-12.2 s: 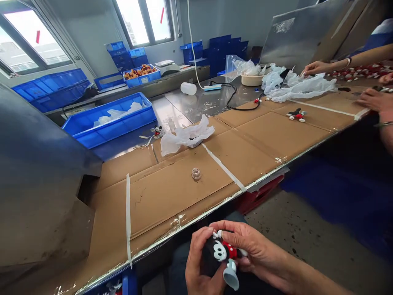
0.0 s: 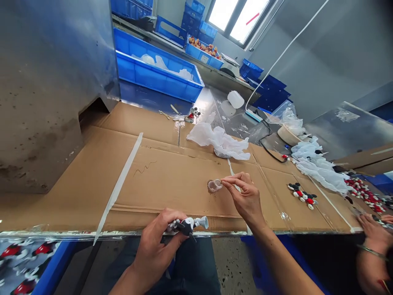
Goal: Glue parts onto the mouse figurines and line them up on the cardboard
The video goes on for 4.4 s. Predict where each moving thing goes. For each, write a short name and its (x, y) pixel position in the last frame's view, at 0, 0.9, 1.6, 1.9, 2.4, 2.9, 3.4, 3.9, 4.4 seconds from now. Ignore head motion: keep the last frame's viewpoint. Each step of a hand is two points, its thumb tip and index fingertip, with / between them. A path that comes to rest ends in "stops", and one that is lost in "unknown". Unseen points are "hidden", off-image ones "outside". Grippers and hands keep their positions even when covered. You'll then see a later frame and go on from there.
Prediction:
black, white and red mouse figurine: (184, 226) (184, 226) (199, 246) (203, 263) (205, 274) (206, 274) (205, 274) (208, 278) (208, 278)
tiny black figurine part: (221, 182) (219, 183) (241, 230) (217, 252) (217, 261) (216, 259) (215, 259) (219, 264) (218, 265)
left hand: (185, 230)/(187, 221) (185, 230)/(187, 222) (195, 246)/(200, 242) (201, 267)/(209, 261) (205, 279)/(213, 270) (205, 280)/(212, 270) (206, 281)/(211, 269) (208, 285)/(214, 272) (209, 288)/(214, 275)
right hand: (224, 179)/(220, 182) (222, 181)/(219, 183) (242, 226)/(239, 228) (222, 252)/(219, 256) (219, 253)/(215, 260) (219, 252)/(214, 261) (218, 252)/(215, 262) (220, 257)/(216, 263) (220, 256)/(216, 265)

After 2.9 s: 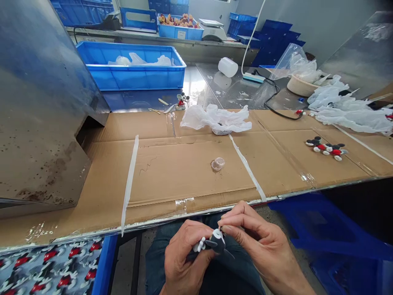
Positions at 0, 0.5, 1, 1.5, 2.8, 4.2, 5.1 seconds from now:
black, white and red mouse figurine: (214, 242) (214, 242) (216, 245) (216, 245) (220, 252) (219, 256) (222, 257)
tiny black figurine part: (220, 228) (220, 228) (223, 232) (222, 233) (226, 238) hidden hidden
left hand: (216, 247)/(217, 238) (217, 248)/(216, 237) (220, 251)/(219, 239) (220, 252)/(219, 242) (226, 260)/(225, 251) (221, 261)/(223, 254) (228, 267)/(225, 255)
right hand: (222, 222)/(219, 230) (222, 222)/(220, 231) (224, 226)/(220, 231) (223, 225)/(220, 233) (224, 230)/(223, 243) (226, 234)/(221, 249) (230, 239)/(230, 250)

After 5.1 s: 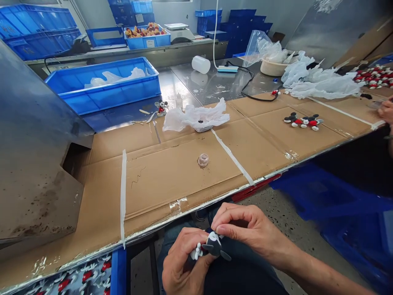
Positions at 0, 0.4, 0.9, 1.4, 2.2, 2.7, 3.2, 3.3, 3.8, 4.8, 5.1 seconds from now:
black, white and red mouse figurine: (211, 245) (217, 251) (219, 247) (210, 240) (212, 243) (215, 247) (215, 250) (218, 250) stops
tiny black figurine part: hidden hidden (224, 235) hidden hidden hidden (232, 211) (234, 209) (235, 213) (223, 230) (214, 164)
left hand: (218, 253)/(213, 242) (216, 261)/(218, 252) (215, 258)/(222, 252) (215, 245)/(197, 220) (220, 251)/(204, 232) (223, 256)/(209, 237) (220, 256)/(216, 243) (221, 258)/(217, 244) (225, 260)/(219, 246) stops
right hand: (214, 227)/(217, 237) (222, 227)/(214, 228) (227, 230)/(219, 231) (218, 223)/(216, 230) (217, 223)/(218, 233) (218, 229)/(223, 241) (231, 204)/(233, 218) (232, 204)/(232, 215) (232, 211)/(230, 216) (224, 216)/(227, 230) (218, 161)/(215, 166)

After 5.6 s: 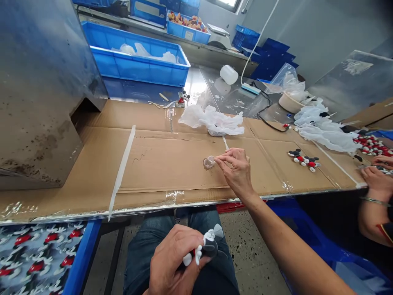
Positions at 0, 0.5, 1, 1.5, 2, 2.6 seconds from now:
black, white and red mouse figurine: (206, 247) (202, 241) (203, 250) (201, 250) (202, 251) (204, 255)
tiny black figurine part: (214, 159) (219, 187) (210, 233) (209, 234) (209, 235) hidden
left hand: (208, 255)/(210, 246) (201, 247)/(205, 242) (206, 260)/(205, 246) (204, 261)/(201, 247) (205, 265)/(201, 248) (205, 268)/(201, 250)
right hand: (217, 156)/(215, 161) (220, 180)/(220, 189) (211, 224)/(210, 237) (212, 227)/(210, 241) (211, 230)/(210, 245) (224, 227)/(209, 240)

